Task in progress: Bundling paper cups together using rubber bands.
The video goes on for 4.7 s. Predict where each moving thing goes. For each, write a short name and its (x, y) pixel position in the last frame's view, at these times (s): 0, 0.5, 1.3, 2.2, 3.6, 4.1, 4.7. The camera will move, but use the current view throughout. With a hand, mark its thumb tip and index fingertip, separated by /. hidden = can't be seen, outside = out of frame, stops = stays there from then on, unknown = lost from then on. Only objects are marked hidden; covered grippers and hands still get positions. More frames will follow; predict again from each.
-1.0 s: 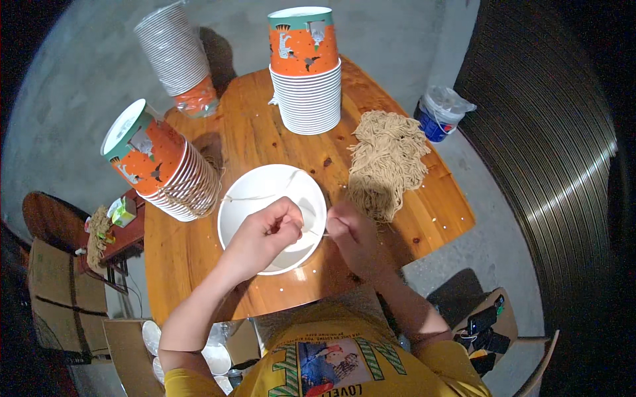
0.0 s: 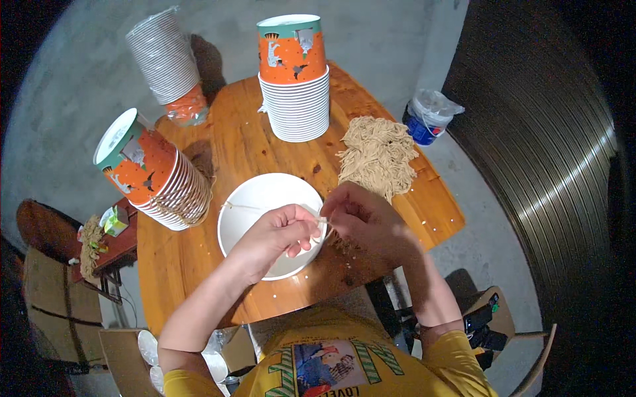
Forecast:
piece of tan twine: (290, 213) (294, 202) (294, 209) (294, 211) (311, 224) stops
left hand: (313, 229)/(316, 226) (324, 233)/(327, 236) (325, 232)/(325, 237) (323, 232)/(323, 234) (317, 232)/(318, 210) (313, 233)/(321, 203) (320, 236)/(318, 230)
right hand: (331, 221)/(328, 213) (325, 204)/(323, 196) (337, 240)/(341, 233) (327, 254)/(330, 247) (327, 233)/(331, 223) stops

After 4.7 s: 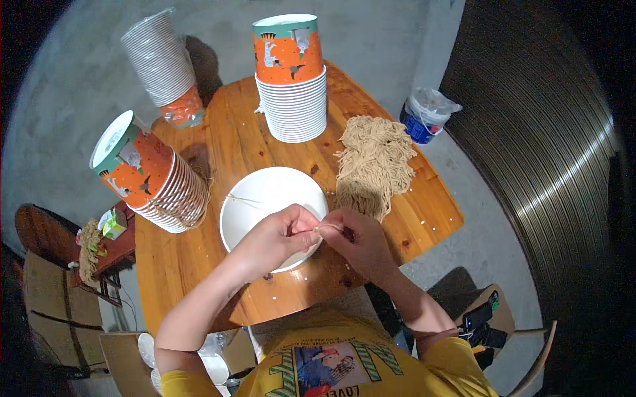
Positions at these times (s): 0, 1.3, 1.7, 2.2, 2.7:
right hand: (324, 230)/(327, 226) (329, 233)/(335, 229) (323, 244)/(329, 235) (323, 248)/(328, 243) (327, 241)/(334, 234)

